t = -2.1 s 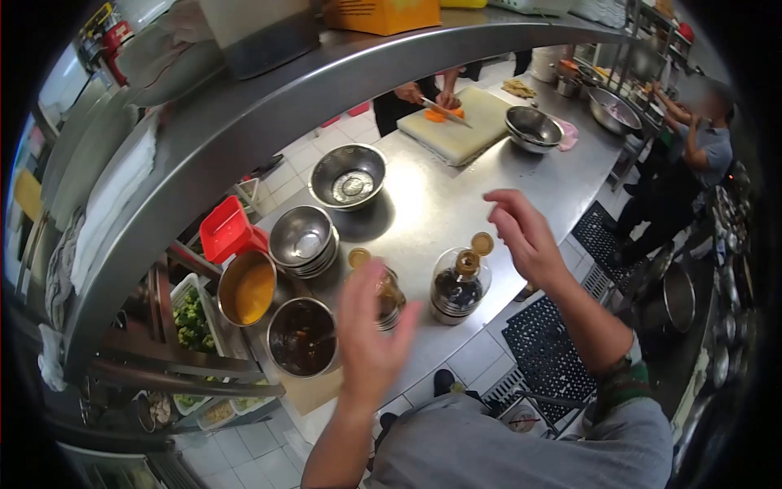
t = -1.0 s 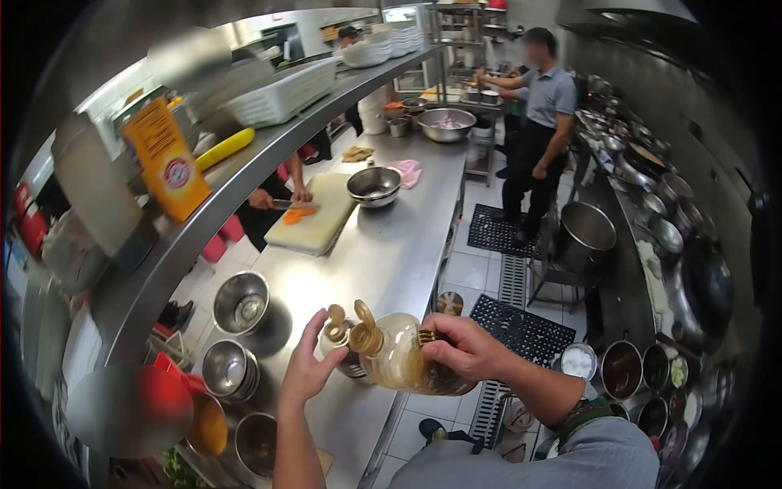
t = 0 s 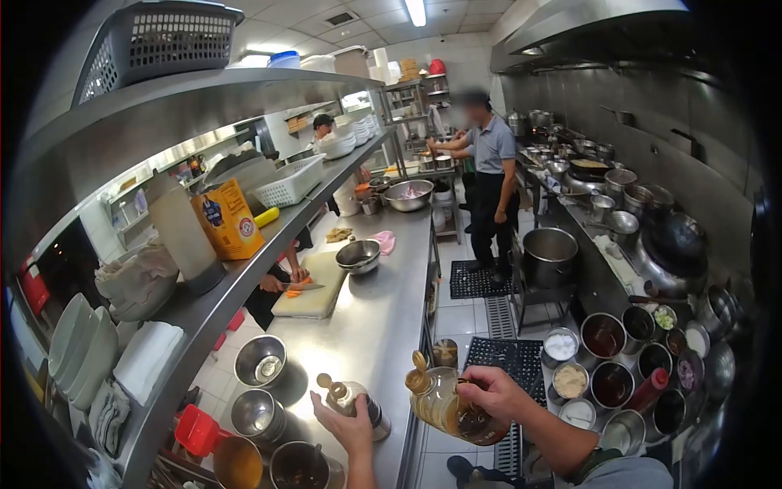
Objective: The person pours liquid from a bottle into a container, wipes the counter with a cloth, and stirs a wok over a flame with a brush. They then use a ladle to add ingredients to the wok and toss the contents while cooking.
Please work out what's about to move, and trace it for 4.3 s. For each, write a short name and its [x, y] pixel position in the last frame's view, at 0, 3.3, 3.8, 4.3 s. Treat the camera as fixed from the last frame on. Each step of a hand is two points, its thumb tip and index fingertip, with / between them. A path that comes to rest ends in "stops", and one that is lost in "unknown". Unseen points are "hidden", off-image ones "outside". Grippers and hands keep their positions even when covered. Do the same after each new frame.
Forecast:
yellowish plastic sauce bottle with red and yellow label: [455, 405] [362, 349] stops

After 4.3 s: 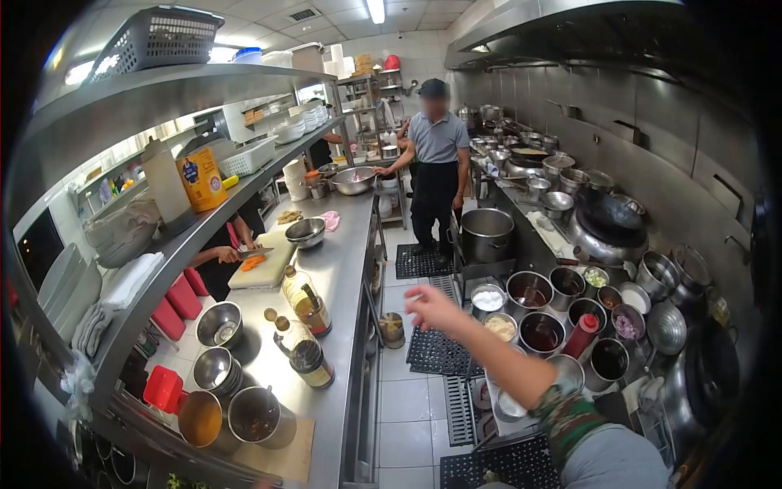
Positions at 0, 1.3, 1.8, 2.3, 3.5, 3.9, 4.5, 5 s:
yellowish plastic sauce bottle with red and yellow label: [305, 302] [305, 302] [309, 290] [314, 275] [318, 296] [312, 297] [310, 293] [309, 290]
left hand: [266, 486]/[240, 469] [148, 430]/[135, 431] unknown
right hand: [399, 309]/[398, 304] [359, 308]/[356, 307] unknown

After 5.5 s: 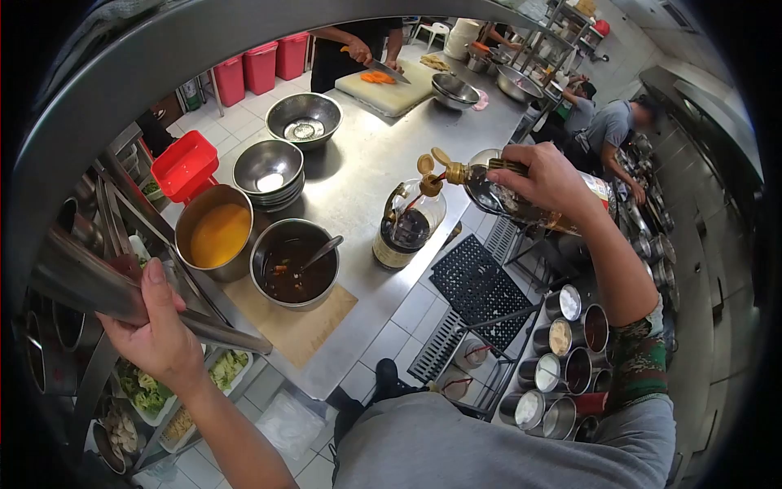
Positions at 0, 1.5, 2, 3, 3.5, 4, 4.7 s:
yellowish plastic sauce bottle with red and yellow label: [533, 192] [539, 188] [540, 185] [540, 182] stops
right hand: [493, 177]/[515, 173] [496, 171]/[514, 165] [496, 171]/[515, 163] [496, 169]/[513, 159] [492, 170]/[509, 157] stops

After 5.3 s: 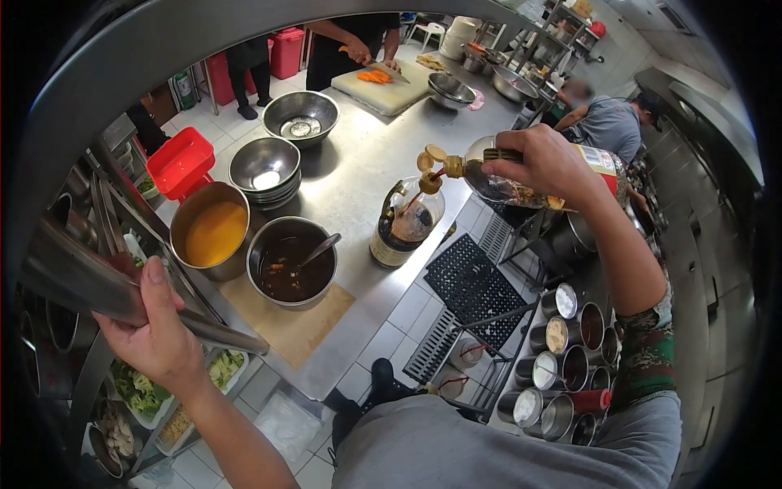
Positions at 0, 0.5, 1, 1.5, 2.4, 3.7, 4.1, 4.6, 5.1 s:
yellowish plastic sauce bottle with red and yellow label: [538, 172] [536, 171] [535, 169] [535, 167] [533, 164] [533, 157] [534, 152] [529, 147] [529, 143]

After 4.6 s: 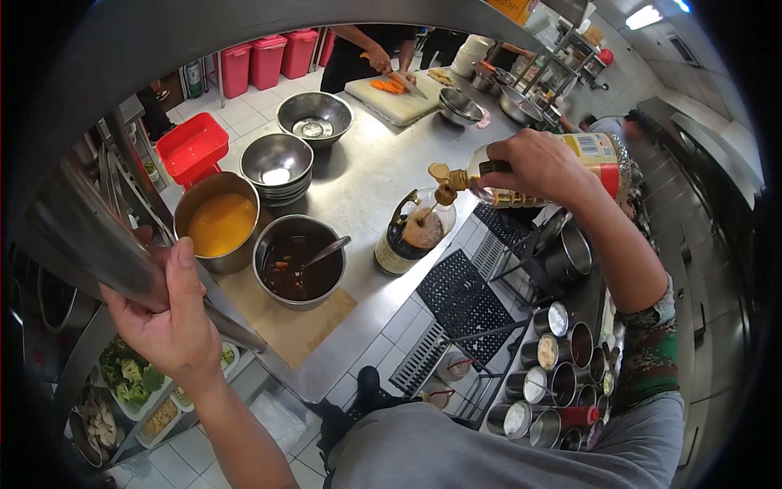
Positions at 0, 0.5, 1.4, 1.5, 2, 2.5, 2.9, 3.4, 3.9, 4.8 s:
yellowish plastic sauce bottle with red and yellow label: [545, 169] [545, 165] [544, 158] [543, 157] [538, 154] [539, 144] [534, 134] [545, 144] [533, 212] outside
left hand: [174, 245]/[139, 226] [180, 246]/[135, 224] [181, 246]/[137, 227] [184, 250]/[139, 228] [187, 247]/[136, 222] [189, 248]/[142, 223] [186, 251]/[138, 224] [179, 245]/[139, 224] [171, 248]/[129, 222] outside/[614, 449]
right hand: [487, 182]/[500, 164] [488, 187]/[500, 167] [484, 186]/[495, 170] [484, 186]/[494, 168] [479, 193]/[487, 171] [478, 195]/[487, 175] [467, 178]/[469, 175] [474, 196]/[481, 182] [486, 206]/[498, 200] [574, 487]/[568, 481]

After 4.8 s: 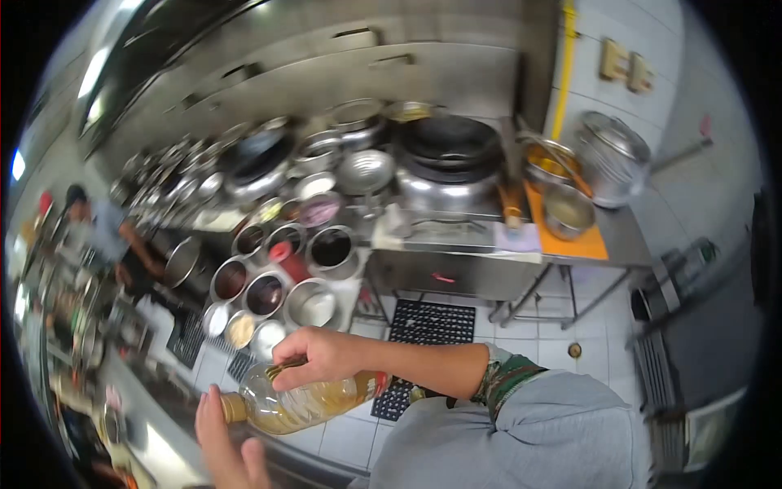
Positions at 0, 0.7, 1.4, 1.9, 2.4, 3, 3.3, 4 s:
yellowish plastic sauce bottle with red and yellow label: [305, 394] [633, 204] hidden hidden hidden hidden hidden hidden
dark soy sauce bottle with gold cap: outside outside outside outside outside [184, 486] hidden hidden
left hand: [253, 438]/[210, 395] [426, 263]/[380, 222] [296, 449]/[258, 457] outside outside [165, 472]/[168, 483] unknown
right hand: [286, 391]/[292, 380] [646, 199]/[642, 207] [548, 108]/[550, 99] [196, 483]/[174, 466] outside/[181, 487] outside/[184, 471] unknown

